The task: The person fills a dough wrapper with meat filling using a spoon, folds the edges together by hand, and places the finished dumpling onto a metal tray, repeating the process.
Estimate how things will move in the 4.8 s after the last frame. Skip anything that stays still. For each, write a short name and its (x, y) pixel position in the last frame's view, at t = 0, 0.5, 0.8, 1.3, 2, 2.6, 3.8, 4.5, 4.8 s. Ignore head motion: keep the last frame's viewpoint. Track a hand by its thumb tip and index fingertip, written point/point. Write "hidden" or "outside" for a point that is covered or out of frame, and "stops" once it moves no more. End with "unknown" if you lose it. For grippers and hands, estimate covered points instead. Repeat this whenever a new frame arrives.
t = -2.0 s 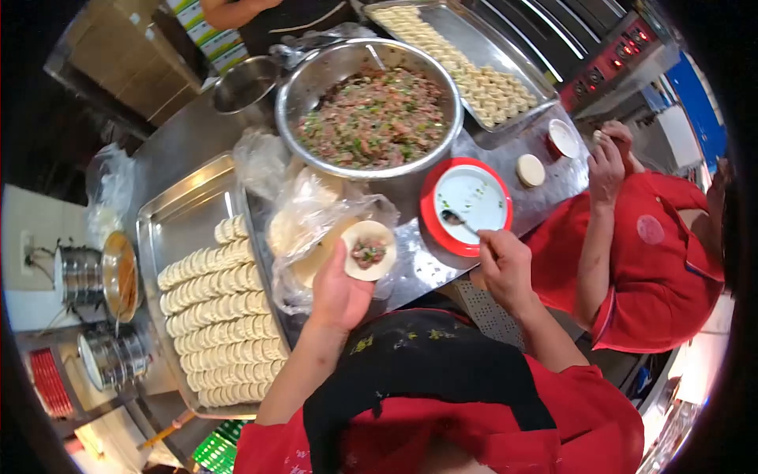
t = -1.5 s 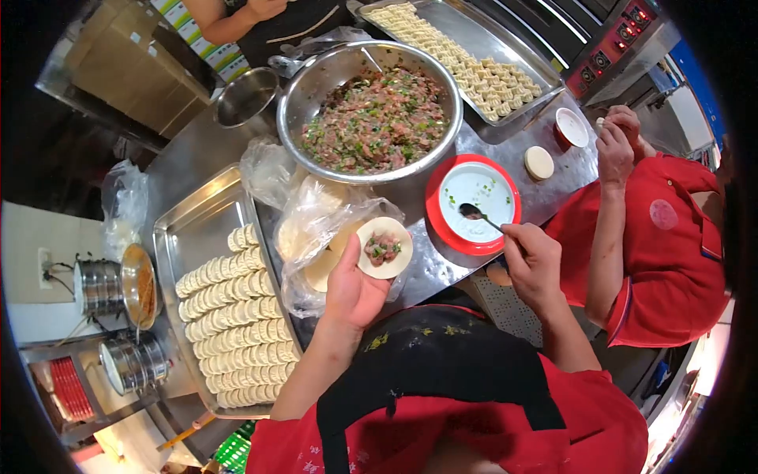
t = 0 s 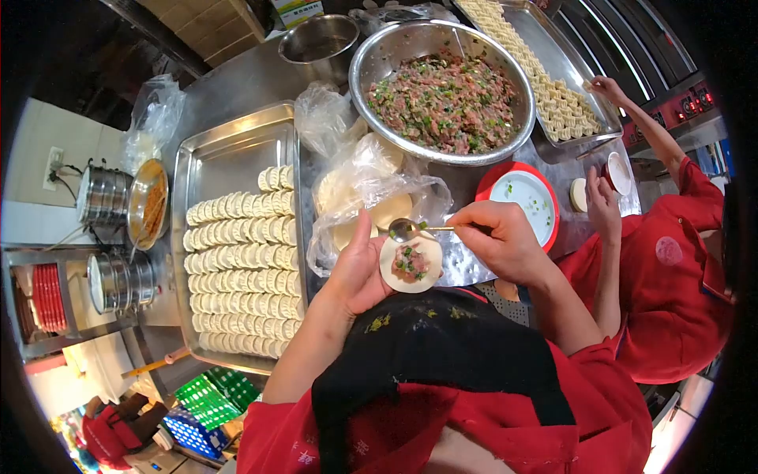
metal spoon: (426, 229) (523, 220) (497, 209) (466, 161) (483, 160) stops
round dough wrapper with meat filling (dumpling): (410, 262) (423, 243) (426, 244) (407, 244) (389, 197) (387, 279) (407, 288) (414, 281) (416, 280)
left hand: (361, 209)/(424, 224) (374, 199)/(434, 216) (375, 197)/(437, 215) (353, 205)/(416, 218) (319, 190)/(383, 169) (414, 302)/(410, 248) (425, 307)/(427, 285) (424, 294)/(428, 274) (432, 293)/(434, 270)
right hand: (464, 232)/(454, 227) (535, 231)/(536, 233) (529, 223)/(525, 216) (494, 176)/(489, 164) (444, 210)/(440, 202) (411, 275)/(417, 266) (436, 292)/(432, 274) (435, 290)/(439, 272) (443, 282)/(445, 270)

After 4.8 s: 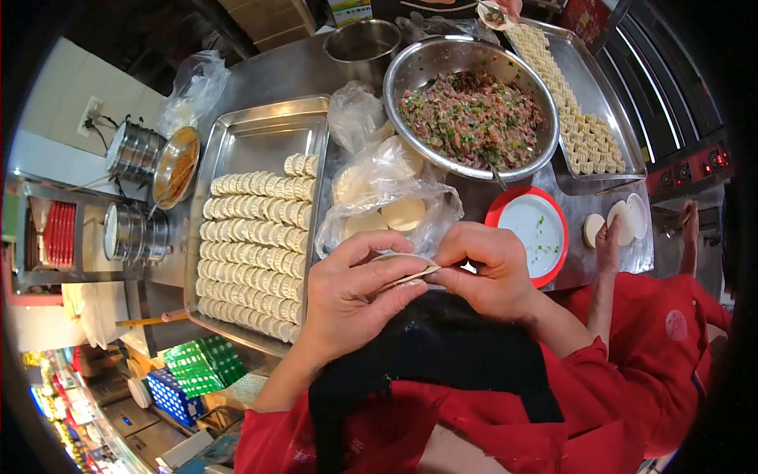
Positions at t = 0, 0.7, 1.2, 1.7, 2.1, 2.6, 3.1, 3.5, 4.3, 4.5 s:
round dough wrapper with meat filling (dumpling): (405, 269) (404, 262) (398, 266) (394, 273) (406, 282) (402, 280) (398, 283) (401, 284) (392, 297) (375, 294)
left hand: (417, 283)/(422, 260) (411, 276)/(415, 253) (403, 283)/(408, 260) (395, 289)/(397, 268) (399, 296)/(406, 280) (396, 291)/(401, 276) (391, 297)/(394, 280) (387, 302)/(391, 287) (367, 301)/(369, 285) (358, 293)/(355, 274)
right hand: (431, 278)/(435, 266) (433, 271)/(433, 254) (425, 269)/(424, 254) (417, 280)/(418, 264) (414, 282)/(417, 267) (414, 280)/(410, 266) (409, 289)/(403, 271) (407, 289)/(406, 272) (392, 294)/(394, 282) (383, 298)/(386, 286)

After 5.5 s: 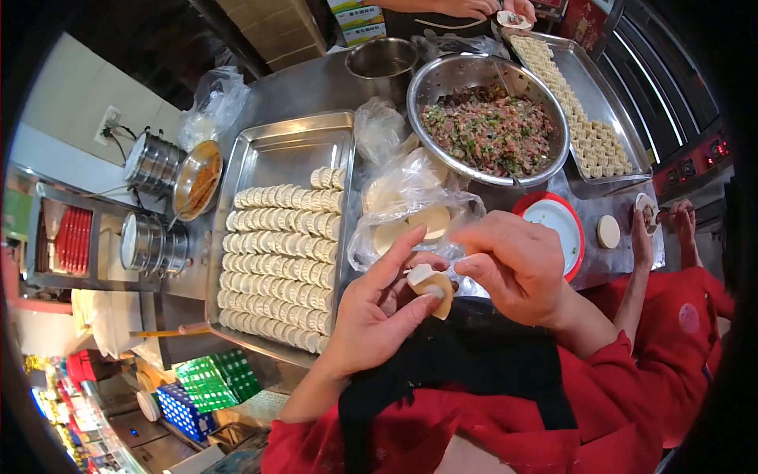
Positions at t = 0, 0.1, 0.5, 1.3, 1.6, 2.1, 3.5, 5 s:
round dough wrapper with meat filling (dumpling): (431, 288) (422, 278) (412, 273) (339, 208) (305, 169) (312, 177) stops
left hand: (432, 306)/(420, 229) (431, 297)/(416, 226) (425, 286)/(420, 231) (347, 215)/(344, 195) (307, 173)/(305, 162) (305, 179)/(310, 167) (413, 266)/(403, 246) (422, 276)/(412, 249)
right hand: (453, 268)/(453, 236) (446, 282)/(441, 252) (437, 285)/(429, 273) (419, 239)/(420, 220) (425, 227)/(427, 216) (426, 242)/(429, 235) (405, 253)/(411, 261) (418, 241)/(417, 242)

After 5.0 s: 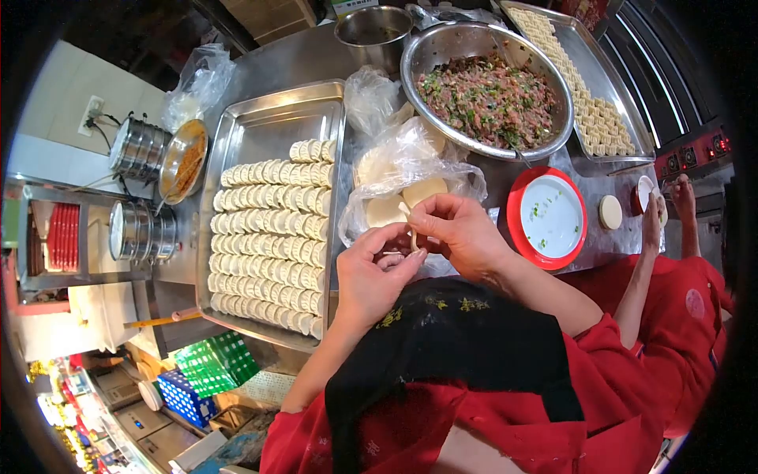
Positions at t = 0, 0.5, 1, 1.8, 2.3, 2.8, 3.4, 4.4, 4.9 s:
metal spoon: (520, 155) (520, 155) (520, 155) (520, 155) (528, 130) (514, 131) (499, 130) (499, 135) (507, 125)
round dough wrapper with meat filling (dumpling): (410, 225) (403, 227) (413, 237) (456, 257) (468, 194) (468, 178) (466, 169) (477, 127) (477, 136)
left hand: (419, 255)/(408, 226) (411, 257)/(405, 234) (404, 251)/(406, 232) (459, 248)/(469, 238) (464, 181)/(472, 179) (454, 156)/(471, 166) (450, 148)/(471, 155) (451, 107)/(477, 106) (450, 116)/(475, 116)
right hand: (415, 217)/(414, 218) (408, 234)/(405, 223) (413, 239)/(407, 228) (461, 236)/(460, 230) (532, 153)/(530, 149) (525, 146)/(527, 142) (517, 150)/(521, 149) (515, 175)/(515, 151) (530, 157)/(527, 132)

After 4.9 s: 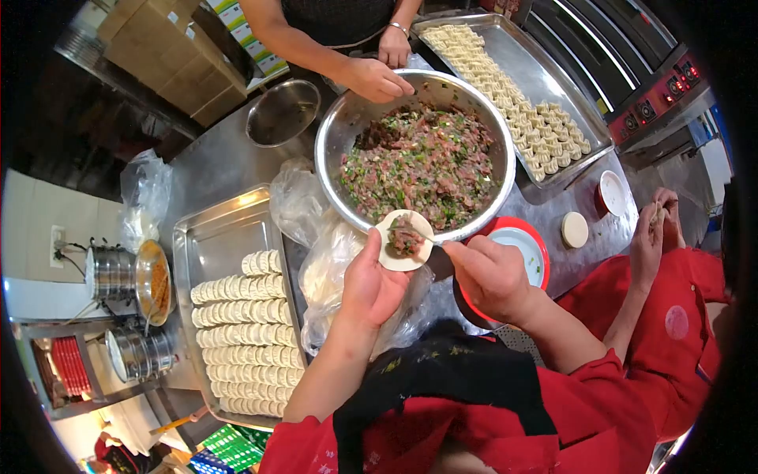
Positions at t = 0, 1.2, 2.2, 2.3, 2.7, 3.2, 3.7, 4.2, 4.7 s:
metal spoon: (428, 239) (422, 243) (447, 331) (448, 330) (525, 296) (455, 327) (432, 282) (451, 220) (458, 233)
round dough wrapper with meat filling (dumpling): (404, 239) (401, 238) (439, 322) (444, 325) (437, 321) (435, 338) (381, 339) (346, 293) (348, 316)
left hand: (371, 228)/(399, 215) (366, 226)/(397, 211) (410, 305)/(444, 302) (417, 305)/(451, 303) (414, 303)/(443, 297) (394, 311)/(440, 309) (336, 318)/(384, 307) (294, 287)/(337, 263) (300, 318)/(344, 288)
right hand: (459, 264)/(450, 246) (460, 281)/(450, 257) (482, 343)/(474, 346) (485, 339)/(476, 342) (535, 314)/(538, 308) (490, 345)/(483, 337) (456, 303)/(450, 294) (438, 236)/(451, 225) (372, 356)/(368, 347)

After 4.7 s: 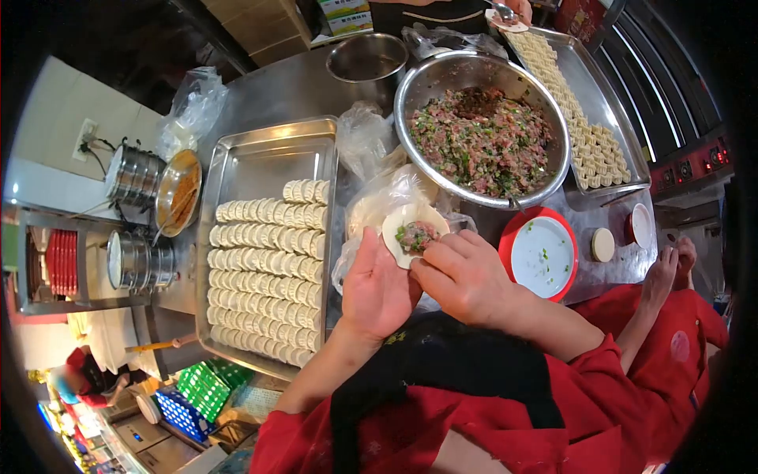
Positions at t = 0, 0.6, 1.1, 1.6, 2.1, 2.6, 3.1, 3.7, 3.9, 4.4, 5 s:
round dough wrapper with meat filling (dumpling): (416, 236) (409, 324) (430, 331) (440, 318) (443, 313) (439, 310) (439, 310) (434, 310) (428, 324) (432, 325) (434, 323)
left hand: (363, 227)/(416, 209) (428, 333)/(433, 301) (433, 354)/(440, 330) (449, 336)/(454, 315) (440, 327)/(446, 305) (434, 321)/(437, 304) (432, 319)/(439, 302) (426, 328)/(427, 313) (421, 336)/(423, 322) (427, 335)/(429, 325) (423, 331)/(423, 318)
right hand: (427, 286)/(428, 273) (436, 318)/(441, 315) (457, 356)/(466, 326) (467, 329)/(472, 303) (456, 320)/(464, 302) (455, 315)/(462, 299) (453, 312)/(455, 297) (442, 321)/(443, 304) (442, 332)/(443, 316) (446, 330)/(449, 317) (451, 327)/(455, 313)

